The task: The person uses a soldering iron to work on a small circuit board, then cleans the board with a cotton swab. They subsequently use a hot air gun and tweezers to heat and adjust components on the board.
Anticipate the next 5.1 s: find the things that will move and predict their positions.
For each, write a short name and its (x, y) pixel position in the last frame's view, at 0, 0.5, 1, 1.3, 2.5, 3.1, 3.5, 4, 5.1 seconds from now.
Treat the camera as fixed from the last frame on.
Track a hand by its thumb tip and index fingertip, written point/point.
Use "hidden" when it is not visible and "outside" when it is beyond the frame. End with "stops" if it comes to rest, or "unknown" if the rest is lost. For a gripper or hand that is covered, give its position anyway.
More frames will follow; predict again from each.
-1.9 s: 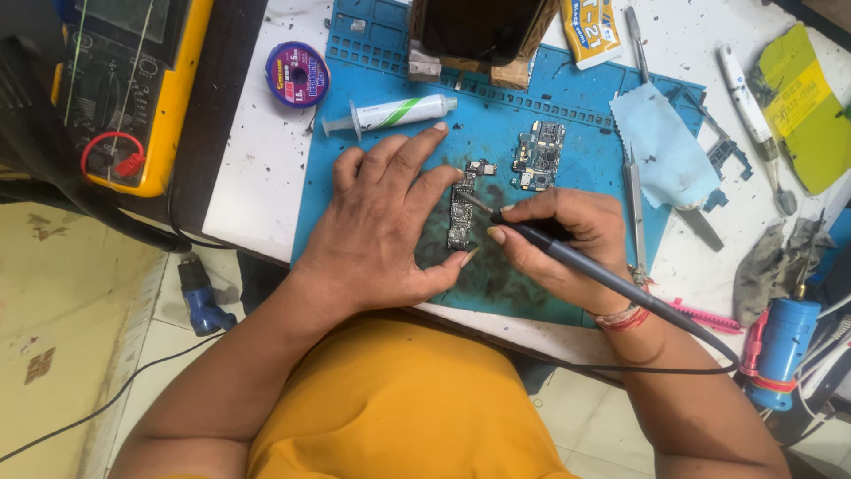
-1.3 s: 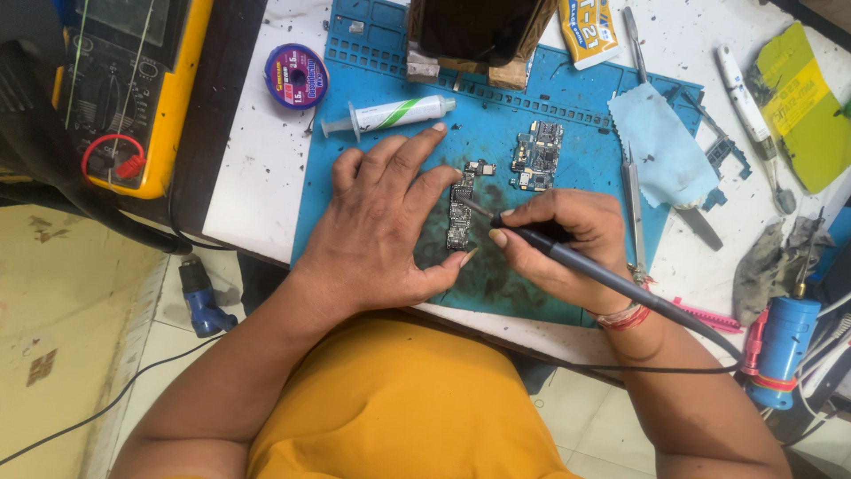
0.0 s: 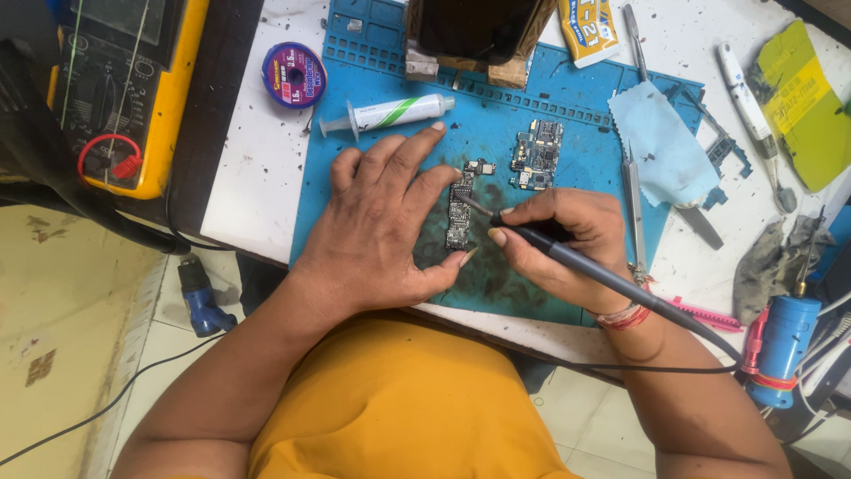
soldering iron: (572, 257) (573, 259) (570, 255) (570, 255) (572, 256) (585, 257) stops
right hand: (498, 238)/(513, 222) (498, 239)/(512, 226) (498, 233)/(511, 219) (499, 235)/(512, 221) (501, 236)/(514, 222) (512, 227)/(528, 221) (516, 227)/(531, 222) (518, 230)/(534, 225) (518, 230)/(535, 227)

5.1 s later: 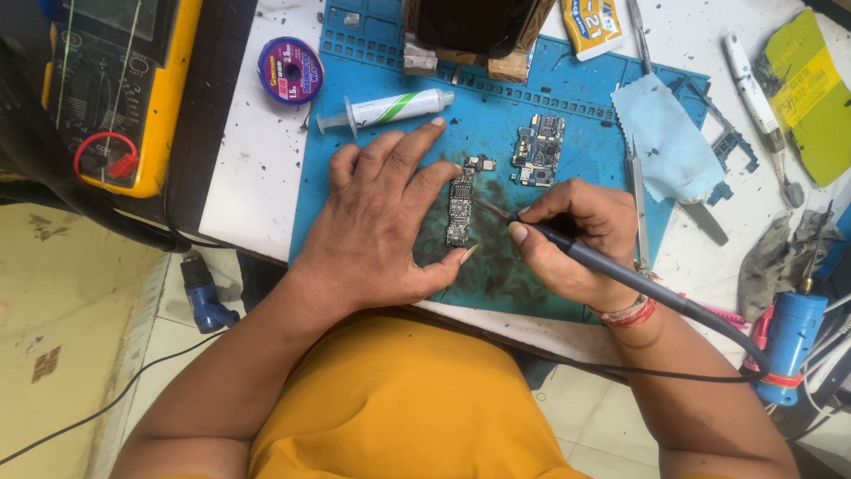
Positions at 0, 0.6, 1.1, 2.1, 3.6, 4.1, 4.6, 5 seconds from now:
soldering iron: (590, 258) (581, 259) (575, 259) (572, 258) (568, 253) (568, 253) (571, 257) (599, 259)
right hand: (518, 228)/(536, 225) (507, 233)/(522, 227) (502, 238)/(516, 224) (500, 238)/(515, 225) (500, 230)/(514, 216) (499, 230)/(513, 217) (501, 237)/(516, 225) (529, 229)/(547, 227)

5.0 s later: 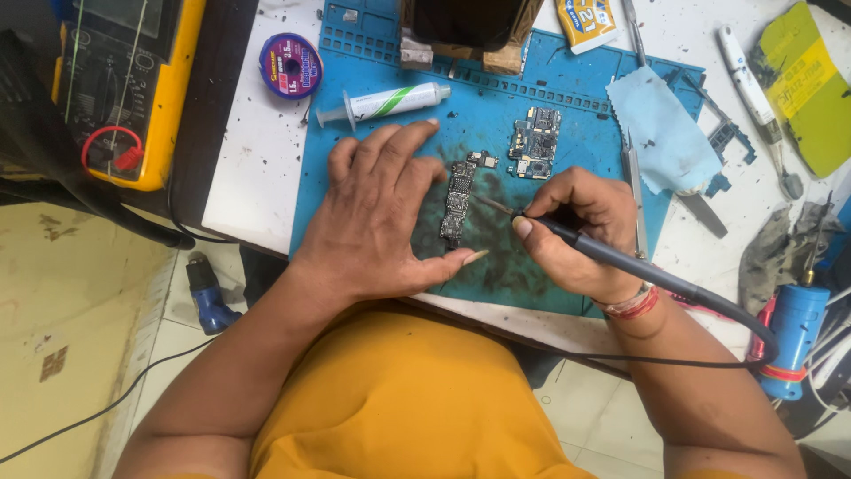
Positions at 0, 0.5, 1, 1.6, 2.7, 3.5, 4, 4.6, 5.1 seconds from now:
left hand: (465, 255)/(437, 176) (435, 231)/(437, 187) (445, 229)/(442, 193) (445, 227)/(443, 193) (445, 226)/(443, 192) (446, 227)/(444, 193) (448, 225)/(447, 188) stops

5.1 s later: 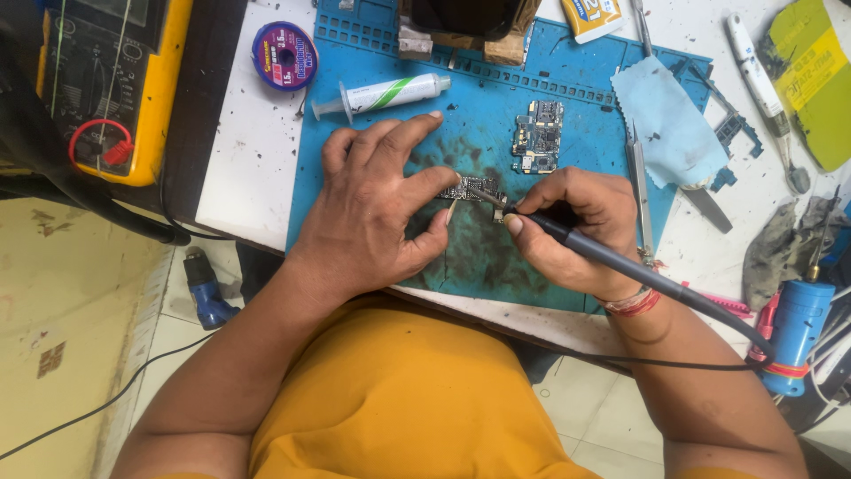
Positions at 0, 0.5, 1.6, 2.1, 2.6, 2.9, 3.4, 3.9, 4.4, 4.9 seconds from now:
narrow black circuit board: (461, 189) (463, 181) (447, 180) (447, 180) (447, 180) (447, 180) (478, 182) (481, 165) (467, 174) (468, 186)
white toothbrush: (769, 102) (769, 102) (769, 102) (769, 102) (761, 84) (781, 69) (599, 200) (560, 183) (539, 181) (535, 185)
right hand: (518, 220)/(535, 218) (535, 187)/(552, 188) (497, 256)/(533, 195) (503, 247)/(528, 207) (767, 107)/(789, 83) (803, 97)/(839, 55) (685, 276)/(619, 225) (554, 220)/(547, 179) (543, 206)/(521, 190) (550, 207)/(519, 191)

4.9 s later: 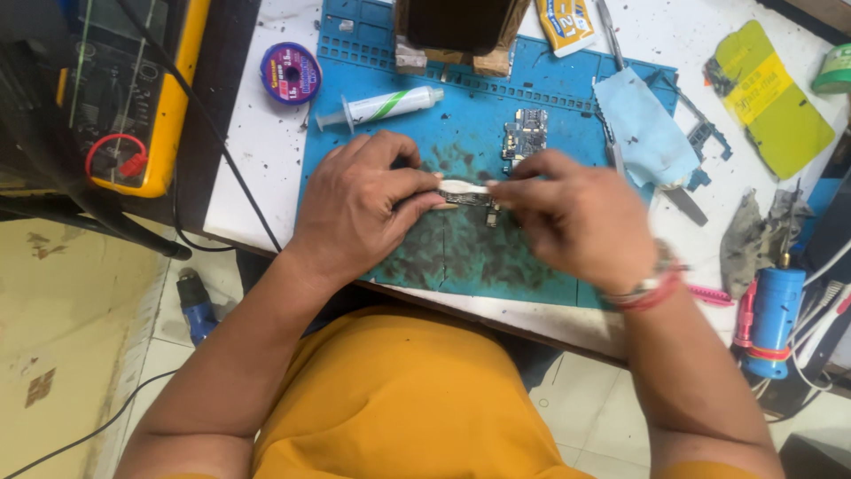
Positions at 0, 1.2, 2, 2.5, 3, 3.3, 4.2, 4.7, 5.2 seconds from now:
narrow black circuit board: (456, 197) (453, 195) (452, 198) (452, 193) (454, 194) (480, 205) (456, 197) stops
white toothbrush: (519, 193) (549, 205) (549, 205) (536, 211) (556, 186) (568, 164) (551, 219) (551, 214) (534, 221)
left hand: (441, 203)/(432, 183) (441, 205)/(433, 185) (442, 206)/(433, 187) (440, 207)/(430, 189) (456, 221)/(437, 175) (495, 251)/(474, 186) (462, 256)/(456, 175) stops
right hand: (531, 208)/(502, 194) (531, 215)/(505, 200) (536, 211)/(514, 199) (540, 219)/(515, 203) (540, 186)/(535, 171) (548, 159)/(553, 148) (511, 230)/(523, 222) stops

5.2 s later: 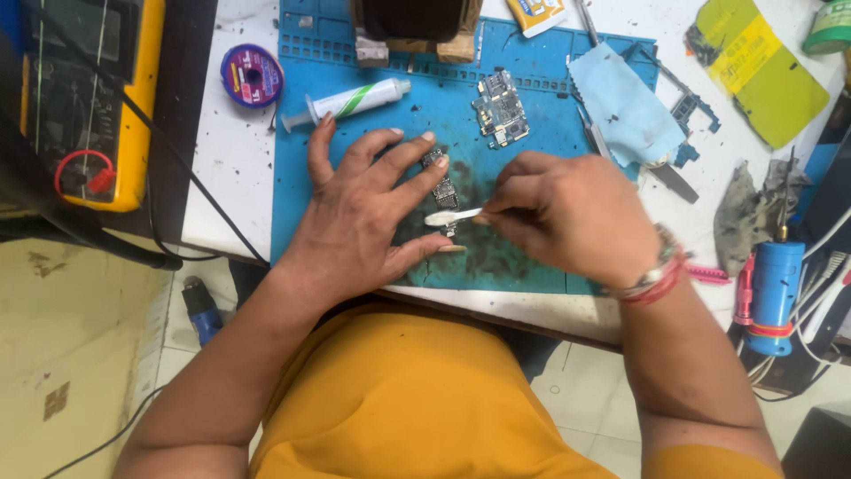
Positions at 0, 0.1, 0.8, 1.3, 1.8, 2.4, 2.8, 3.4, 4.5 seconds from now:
narrow black circuit board: (443, 189) (444, 189) (445, 190) (447, 191) (454, 185) (457, 183) (464, 193) stops
white toothbrush: (516, 209) (548, 196) (516, 223) (531, 208) (541, 196) (522, 206) (560, 180) (548, 191) (531, 195)
left hand: (453, 250)/(442, 168) (453, 251)/(441, 167) (452, 253)/(439, 170) (453, 253)/(443, 169) (454, 248)/(445, 169) (467, 249)/(443, 170) (446, 216)/(438, 183) (445, 214)/(436, 193) (445, 218)/(434, 196)
right hand: (501, 216)/(510, 207) (499, 213)/(509, 203) (502, 229)/(507, 221) (494, 220)/(501, 213) (495, 211)/(497, 201) (503, 215)/(506, 202) (536, 198)/(541, 188) (513, 201)/(518, 195) (513, 209)/(509, 206)

